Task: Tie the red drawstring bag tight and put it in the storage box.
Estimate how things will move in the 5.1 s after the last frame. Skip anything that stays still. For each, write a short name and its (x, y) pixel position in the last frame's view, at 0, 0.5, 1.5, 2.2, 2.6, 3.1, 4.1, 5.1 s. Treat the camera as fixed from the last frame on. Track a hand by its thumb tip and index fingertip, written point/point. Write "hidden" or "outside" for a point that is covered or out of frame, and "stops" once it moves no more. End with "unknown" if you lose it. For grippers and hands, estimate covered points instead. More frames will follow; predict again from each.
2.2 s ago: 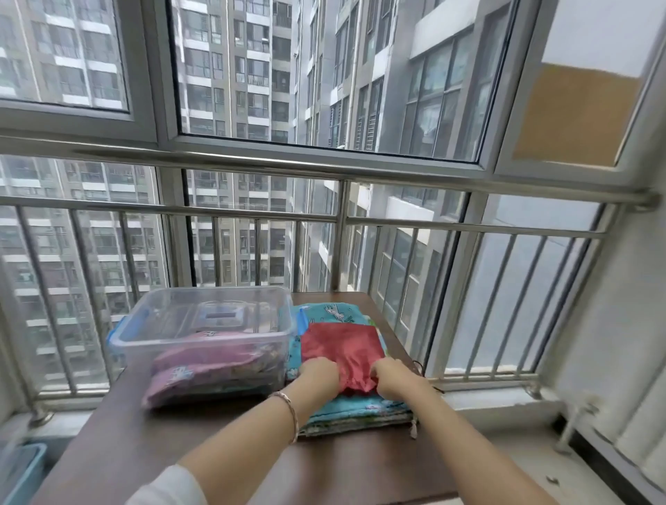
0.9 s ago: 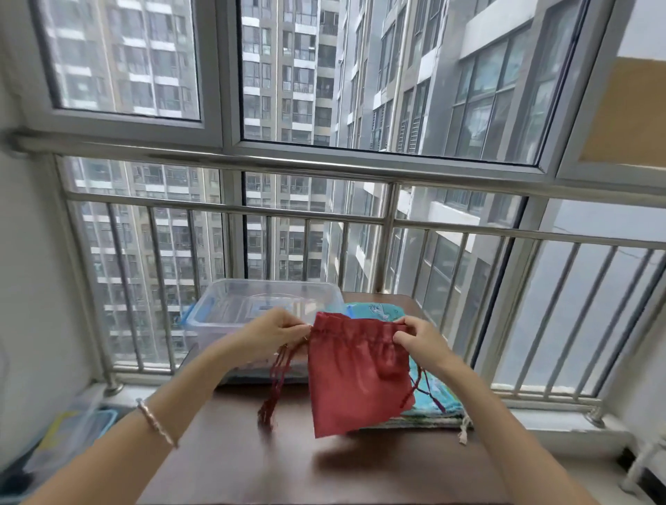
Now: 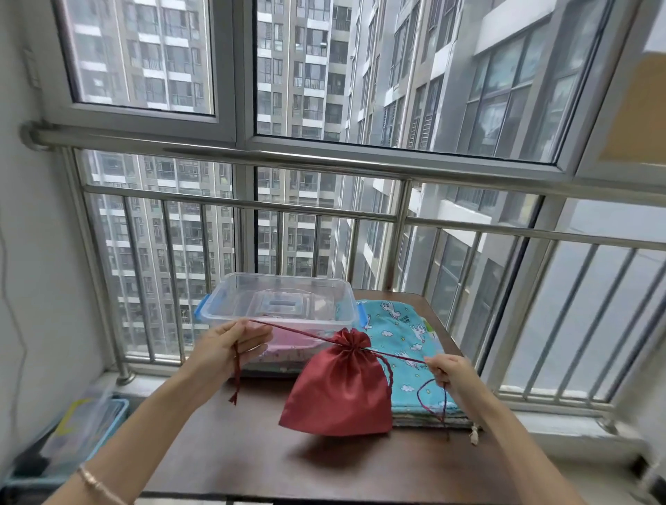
red satin drawstring bag: (343, 392) (338, 399) (333, 405) (332, 410) (328, 416) (332, 408) (338, 419) (340, 427)
left hand: (248, 321)/(262, 330) (257, 317)/(279, 312) (309, 325)/(323, 330) (333, 306)/(332, 309) (349, 321)/(346, 324) (338, 321)/(326, 325) (334, 321)/(325, 341) (268, 376)/(271, 390)
right hand: (420, 362)/(443, 374) (411, 350)/(408, 364) (382, 320)/(376, 315) (325, 317)/(319, 358) (339, 307)/(331, 334) (350, 293)/(340, 320) (327, 348)/(325, 328) (402, 342)/(388, 359)

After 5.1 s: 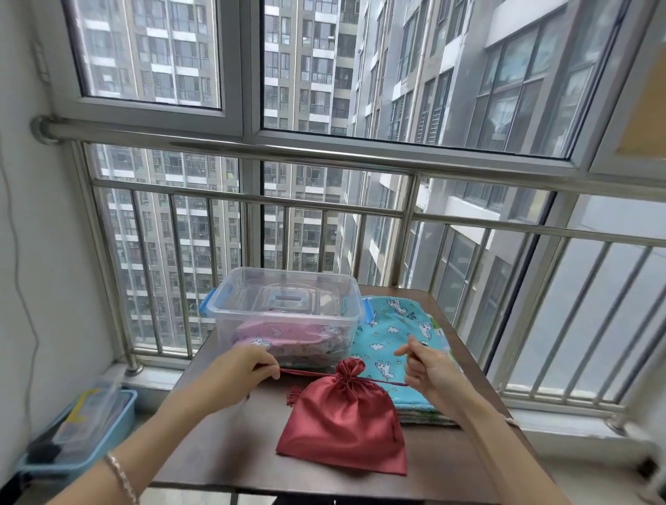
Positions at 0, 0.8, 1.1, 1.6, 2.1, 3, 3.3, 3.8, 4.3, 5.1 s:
red satin drawstring bag: (344, 423) (351, 416) (358, 419) (356, 423) (360, 422) (366, 439) (361, 434) (357, 439) (359, 441) (353, 435)
left hand: (273, 370)/(276, 384) (328, 356)/(312, 376) (336, 359)/(318, 376) (339, 350)/(326, 377) (343, 355)/(350, 355) (353, 370)/(356, 364) (347, 363)/(343, 359) (348, 370)/(329, 349) (345, 363)/(352, 363) (344, 355)/(346, 363)
right hand: (408, 338)/(394, 355) (381, 379)/(383, 377) (384, 375)/(381, 375) (373, 350)/(365, 342) (377, 343)/(370, 332) (349, 366)/(350, 380) (352, 361)/(345, 355) (359, 369)/(333, 354) (355, 371)/(351, 376) (344, 356)/(345, 363)

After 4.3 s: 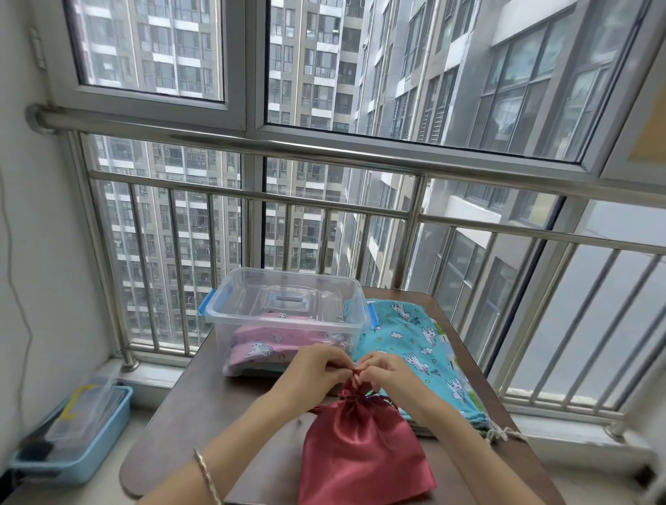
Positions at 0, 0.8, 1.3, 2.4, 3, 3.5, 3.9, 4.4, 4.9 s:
red satin drawstring bag: (363, 456) (356, 451) (354, 444) (364, 452) (364, 458) (364, 454) (368, 455) (358, 452) (354, 457)
left hand: (349, 373)/(356, 373) (348, 364)/(351, 372) (313, 374)/(317, 380) (350, 362)/(354, 349) (357, 378)/(341, 350) (352, 365)/(350, 378) (356, 363)/(350, 376) (315, 392)/(313, 399) (332, 421)/(341, 396)
right hand: (360, 381)/(356, 387) (349, 366)/(349, 373) (380, 383)/(383, 393) (344, 365)/(349, 377) (355, 375)/(329, 359) (349, 375)/(346, 374) (350, 361)/(352, 375) (404, 383)/(414, 393) (348, 408)/(333, 384)

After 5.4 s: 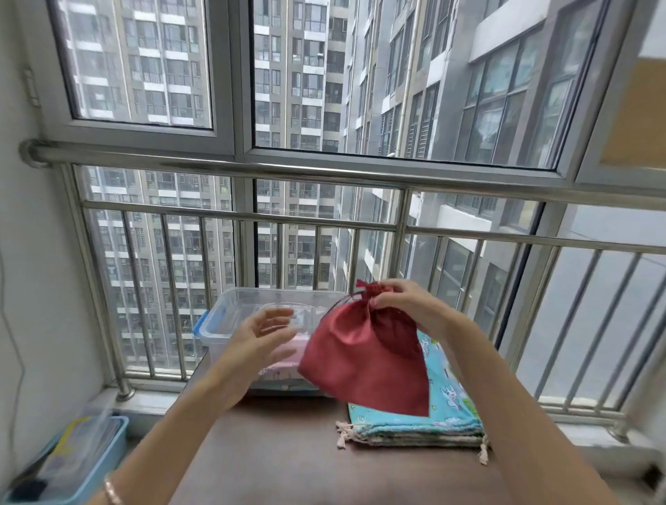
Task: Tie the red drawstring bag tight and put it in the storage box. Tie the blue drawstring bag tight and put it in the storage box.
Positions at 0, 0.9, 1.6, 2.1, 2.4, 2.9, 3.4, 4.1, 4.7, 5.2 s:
red satin drawstring bag: (367, 352) (287, 321) (293, 340) (283, 337) stops
blue unicorn drawstring bag: (442, 385) (442, 385) (442, 385) (442, 385) (442, 385) (415, 373) (433, 348) (454, 280) (375, 365) (361, 383)
left hand: (296, 335)/(294, 318) (256, 320)/(255, 324) (272, 335)/(278, 336) (361, 303)/(363, 305) (373, 440)/(367, 404) (361, 395)/(354, 401) (415, 336)/(418, 344) (410, 222)/(418, 227) (324, 239)/(326, 251) (231, 253)/(241, 261)
right hand: (367, 308)/(364, 305) (309, 327)/(325, 318) (319, 337)/(316, 339) (374, 290)/(371, 294) (457, 407)/(450, 400) (461, 401)/(457, 389) (461, 373)/(460, 376) (486, 229)/(473, 217) (431, 274)/(436, 292) (463, 279)/(469, 297)

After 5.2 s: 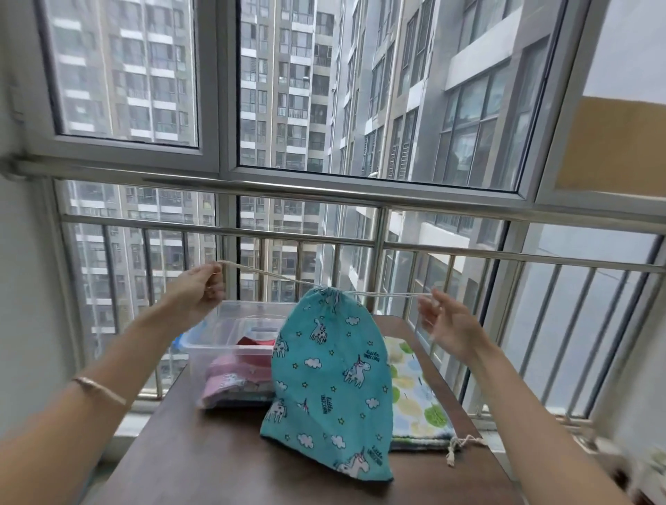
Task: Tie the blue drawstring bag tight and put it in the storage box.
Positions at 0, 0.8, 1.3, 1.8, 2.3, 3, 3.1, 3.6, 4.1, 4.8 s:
left hand: (214, 265)/(224, 273) (320, 220)/(328, 208) (337, 228)/(344, 213) (360, 241)/(348, 271) (348, 281)/(331, 261) (343, 264)/(334, 279) (339, 262)/(332, 277) (342, 265)/(338, 281) (286, 254)/(294, 264) (351, 236)/(355, 247)
right hand: (430, 290)/(435, 306) (350, 263)/(370, 304) (336, 278)/(326, 284) (338, 257)/(343, 278) (356, 247)/(333, 254) (362, 272)/(356, 272) (359, 270)/(356, 264) (335, 273)/(333, 262) (404, 255)/(408, 277) (336, 266)/(335, 287)

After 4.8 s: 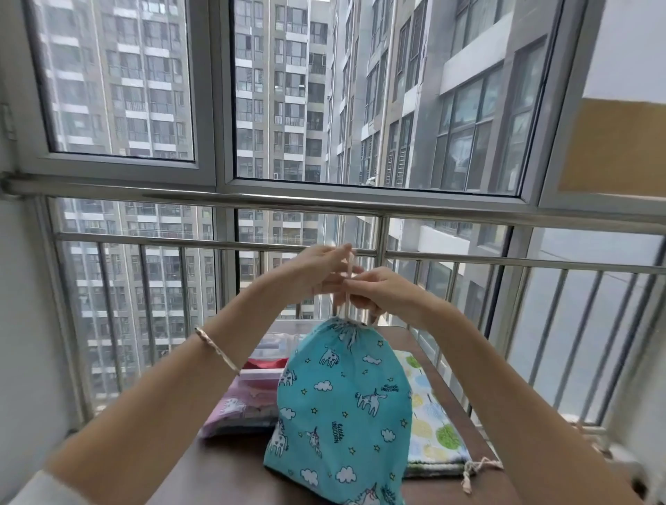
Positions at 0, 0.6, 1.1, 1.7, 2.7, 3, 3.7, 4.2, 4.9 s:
left hand: (354, 252)/(359, 263) (330, 301)/(334, 312) (355, 300)/(352, 313) (356, 307)/(350, 317) (335, 306)/(336, 307) (335, 304)/(337, 301) (341, 318)/(339, 308) (339, 319)/(343, 296) (347, 323)/(336, 311)
right hand: (339, 285)/(338, 307) (363, 280)/(356, 297) (351, 298)/(348, 291) (356, 300)/(348, 313) (359, 295)/(364, 315) (359, 299)/(369, 312) (334, 339)/(338, 343) (341, 332)/(340, 312) (344, 320)/(337, 314)

